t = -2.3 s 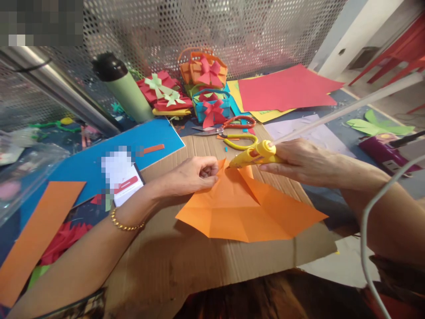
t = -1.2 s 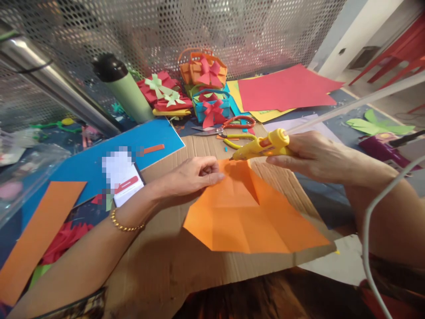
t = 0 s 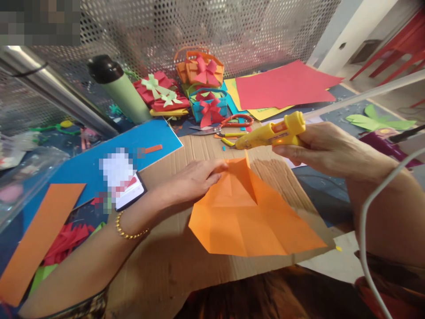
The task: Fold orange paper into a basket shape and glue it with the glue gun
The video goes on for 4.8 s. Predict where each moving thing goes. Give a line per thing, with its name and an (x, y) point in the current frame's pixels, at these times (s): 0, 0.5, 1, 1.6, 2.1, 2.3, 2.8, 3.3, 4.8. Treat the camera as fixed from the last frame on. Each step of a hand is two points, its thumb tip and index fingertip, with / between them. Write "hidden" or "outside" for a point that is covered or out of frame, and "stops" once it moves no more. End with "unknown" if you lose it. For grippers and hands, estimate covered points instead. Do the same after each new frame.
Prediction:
creased orange paper sheet: (244, 215) (244, 214) (243, 212) (244, 214) (246, 215) (246, 216) (238, 204) (238, 196) (238, 197)
yellow glue gun: (276, 134) (273, 122) (257, 128) (256, 131) (261, 131) (265, 128) (252, 140) (249, 141) (246, 141)
left hand: (221, 174)/(228, 170) (219, 174)/(221, 175) (219, 174)/(219, 178) (225, 175)/(236, 170) (224, 176)/(234, 171) (229, 175)/(232, 174) (220, 182)/(221, 186) unknown
right hand: (271, 149)/(290, 153) (266, 132)/(266, 149) (249, 134)/(252, 149) (249, 137)/(251, 149) (254, 139)/(253, 152) (258, 139)/(261, 159) (247, 153)/(260, 180) (244, 153)/(256, 179) (240, 150)/(256, 176)

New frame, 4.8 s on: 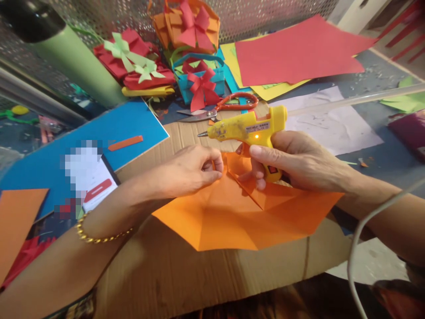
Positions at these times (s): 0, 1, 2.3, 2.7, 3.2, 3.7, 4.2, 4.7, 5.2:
creased orange paper sheet: (239, 208) (240, 212) (242, 218) (243, 215) (243, 212) (243, 210) (244, 210) (253, 209) (254, 202)
yellow glue gun: (254, 133) (254, 131) (256, 129) (254, 130) (253, 132) (251, 132) (253, 132) (301, 96) (323, 169)
left hand: (218, 174)/(217, 178) (227, 169)/(220, 176) (231, 184)/(215, 189) (207, 193)/(199, 200) (209, 188)/(214, 191) (213, 186)/(223, 186) (216, 186)/(239, 184) (216, 189)/(236, 158) (211, 191)/(225, 167)
right hand: (245, 148)/(265, 182) (244, 148)/(260, 180) (245, 147)/(259, 174) (245, 149)/(258, 175) (243, 150)/(260, 179) (243, 149)/(259, 179) (242, 150)/(259, 179) (280, 125)/(281, 155) (312, 211)/(349, 218)

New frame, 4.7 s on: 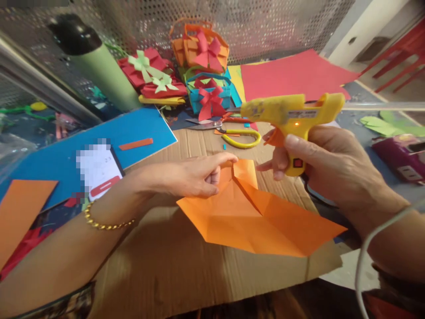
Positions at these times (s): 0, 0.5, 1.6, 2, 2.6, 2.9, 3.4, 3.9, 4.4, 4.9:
yellow glue gun: (295, 117) (303, 186) (254, 169) (259, 177) (257, 170) (253, 174) (251, 174) (250, 175) (247, 168) (258, 160)
left hand: (218, 191)/(237, 165) (214, 193)/(226, 172) (210, 197)/(224, 182) (209, 198)/(227, 182) (209, 197)/(226, 184) (209, 198)/(224, 185) (207, 197)/(233, 183) (208, 196)/(237, 179) (209, 195)/(234, 180) (211, 193)/(228, 182)
right hand: (278, 138)/(278, 163) (302, 210)/(335, 222) (263, 179)/(294, 188) (268, 188)/(295, 198) (262, 179)/(299, 187) (260, 183)/(304, 190) (259, 184)/(306, 189) (256, 180)/(304, 189) (254, 176)/(301, 177) (264, 169)/(313, 175)

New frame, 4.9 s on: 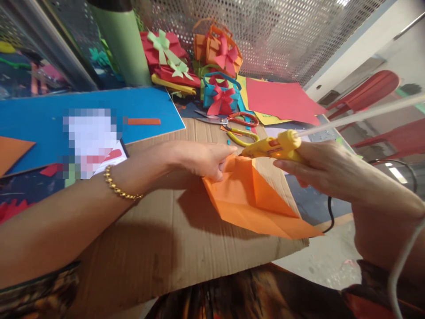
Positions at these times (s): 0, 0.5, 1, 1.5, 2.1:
yellow glue gun: (276, 147) (300, 156) (285, 149) stops
left hand: (217, 179)/(232, 172) (219, 178)/(232, 148) stops
right hand: (274, 158)/(304, 168) (302, 164)/(302, 158) (297, 158)/(293, 148) (247, 166)/(257, 173) (236, 167)/(248, 175)

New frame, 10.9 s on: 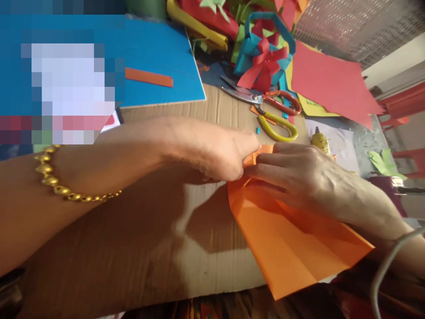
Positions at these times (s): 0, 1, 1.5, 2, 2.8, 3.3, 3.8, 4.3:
creased orange paper sheet: (290, 232) (286, 232) (284, 221) (302, 226) (286, 204) (271, 202) (265, 202) (257, 206)
right hand: (257, 177)/(253, 185) (246, 171)/(243, 181) (243, 169)/(248, 181) (252, 173)/(248, 172) (279, 172)/(290, 182) (281, 167)/(277, 177) (280, 165)/(275, 175) (282, 165)/(275, 167)

